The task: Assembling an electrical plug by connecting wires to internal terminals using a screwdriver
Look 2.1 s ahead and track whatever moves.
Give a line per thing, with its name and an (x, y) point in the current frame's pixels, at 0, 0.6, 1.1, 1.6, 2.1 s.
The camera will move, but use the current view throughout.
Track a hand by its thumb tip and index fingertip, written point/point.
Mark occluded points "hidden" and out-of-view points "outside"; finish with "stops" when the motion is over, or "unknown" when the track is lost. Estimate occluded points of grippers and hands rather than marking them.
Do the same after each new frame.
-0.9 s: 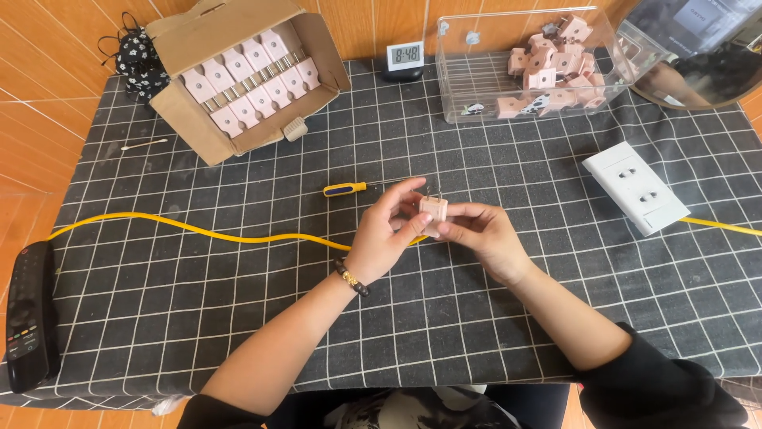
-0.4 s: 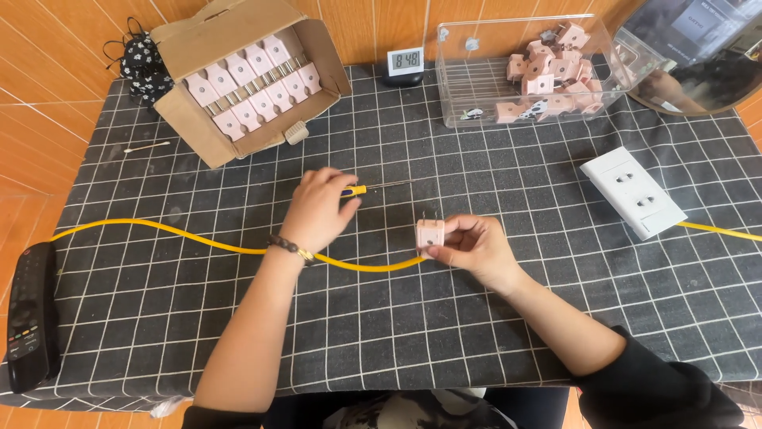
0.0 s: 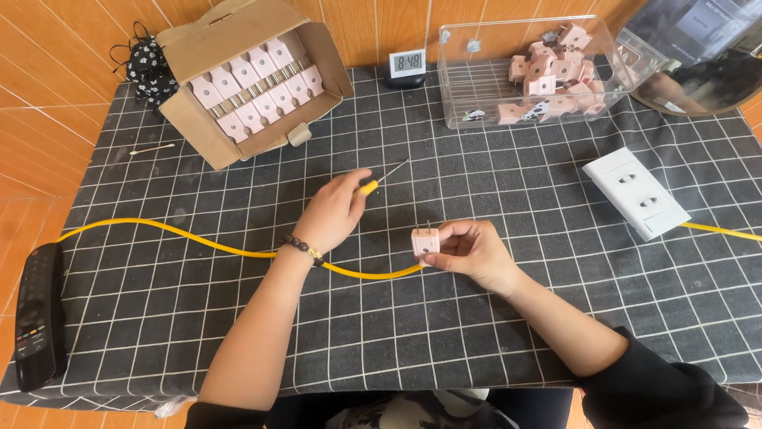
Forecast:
yellow and blue screwdriver: (369, 187) (380, 188) (365, 180) (363, 191) (410, 184)
left hand: (360, 197)/(369, 174) (371, 178)/(368, 184) (371, 181)/(359, 176) (376, 186)/(368, 184) (406, 202)/(409, 185)
right hand: (421, 264)/(423, 248) (427, 239)/(428, 231) (420, 258)/(425, 245) (418, 261)/(424, 247) (416, 263)/(422, 250)

